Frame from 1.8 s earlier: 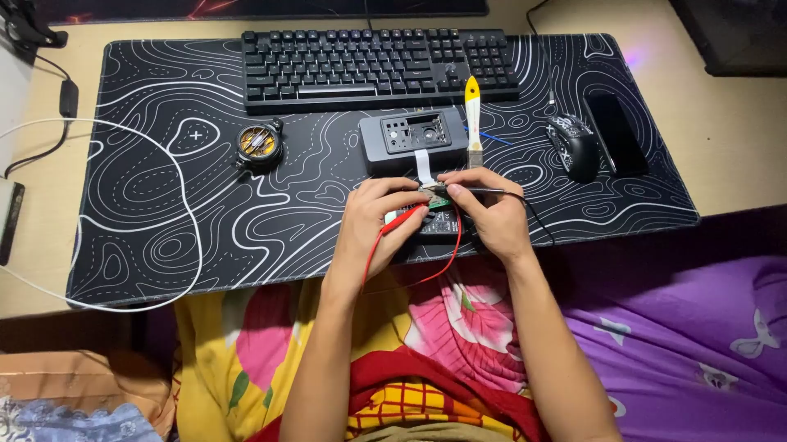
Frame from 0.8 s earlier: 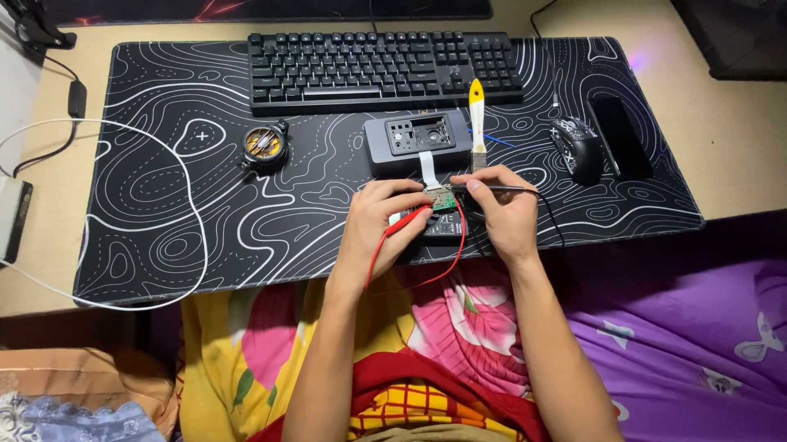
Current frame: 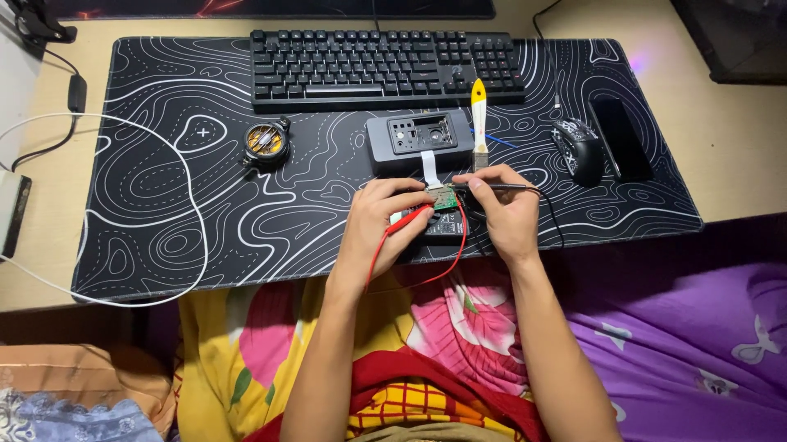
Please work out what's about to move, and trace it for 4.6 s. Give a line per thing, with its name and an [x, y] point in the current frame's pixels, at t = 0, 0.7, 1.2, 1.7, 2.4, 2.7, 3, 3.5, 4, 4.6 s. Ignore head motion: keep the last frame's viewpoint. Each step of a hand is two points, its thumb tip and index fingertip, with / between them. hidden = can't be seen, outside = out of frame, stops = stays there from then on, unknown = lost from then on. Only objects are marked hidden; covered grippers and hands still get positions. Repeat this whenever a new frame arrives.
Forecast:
red multimeter probe: [405, 221] [404, 221] [404, 221] [404, 221] [403, 223] [401, 223] [402, 223] [400, 223] [389, 227] [399, 225]

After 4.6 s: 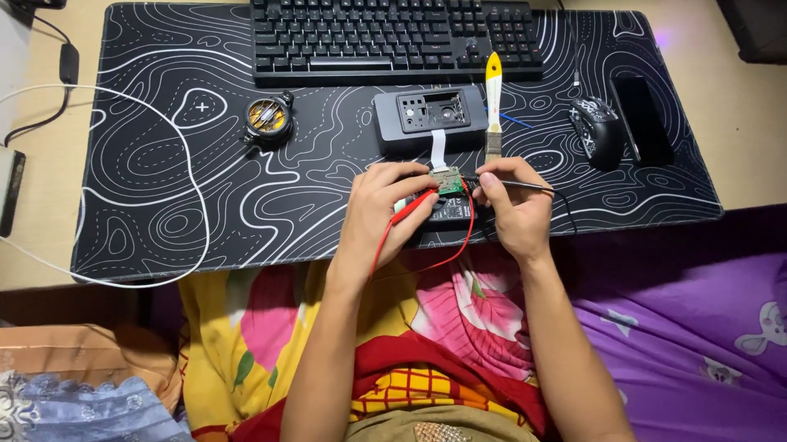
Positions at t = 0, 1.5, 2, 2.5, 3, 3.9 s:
black multimeter probe: [504, 183] [500, 178] [500, 179] [500, 178] [491, 195] [487, 180]
right hand: [483, 172]/[477, 171] [476, 171]/[472, 171] [476, 170]/[472, 170] [476, 169]/[471, 171] [455, 188]/[453, 182] [458, 177]/[455, 176]

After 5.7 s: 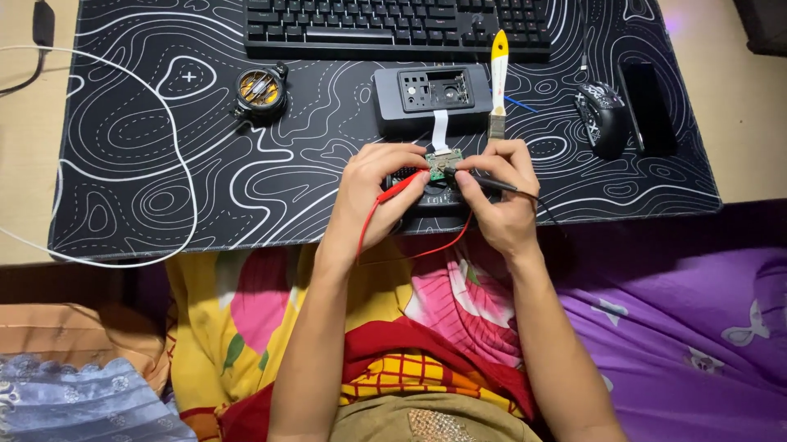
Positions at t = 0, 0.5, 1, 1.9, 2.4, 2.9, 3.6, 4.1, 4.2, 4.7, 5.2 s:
black multimeter probe: [487, 182] [481, 189] [489, 184] [491, 182] [489, 182] [490, 184] [486, 192] [489, 185] [493, 184] [508, 175] [505, 170]
right hand: [458, 171]/[460, 163] [454, 175]/[455, 166] [462, 170]/[462, 166] [465, 169]/[463, 165] [461, 169]/[461, 165] [464, 170]/[461, 166] [457, 177]/[454, 173] [463, 170]/[461, 167] [466, 167]/[464, 165] [481, 158]/[475, 159] [481, 157]/[475, 160]

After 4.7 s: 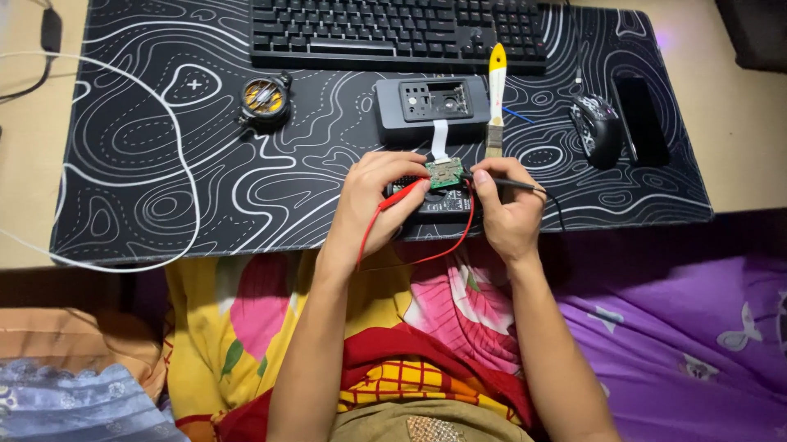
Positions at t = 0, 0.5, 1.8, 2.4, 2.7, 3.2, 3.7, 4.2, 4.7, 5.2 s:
black multimeter probe: [507, 183] [504, 178] [507, 177] [506, 176] [507, 176] [507, 176] [508, 175] [495, 161] [496, 158] [504, 158]

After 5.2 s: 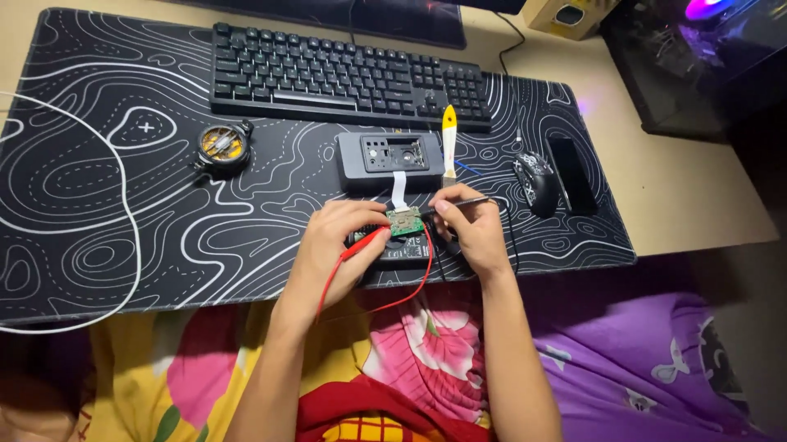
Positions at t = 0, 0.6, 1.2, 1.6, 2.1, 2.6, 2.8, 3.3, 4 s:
black multimeter probe: [456, 205] [453, 206] [452, 202] [450, 201] [447, 205] [441, 209] stops
right hand: [437, 202]/[432, 204] [430, 213]/[429, 202] [432, 211]/[429, 203] [431, 209]/[429, 201] [426, 212]/[426, 203] [419, 216]/[418, 204] [421, 213]/[419, 202] [410, 205]/[408, 199] [413, 208]/[412, 201]

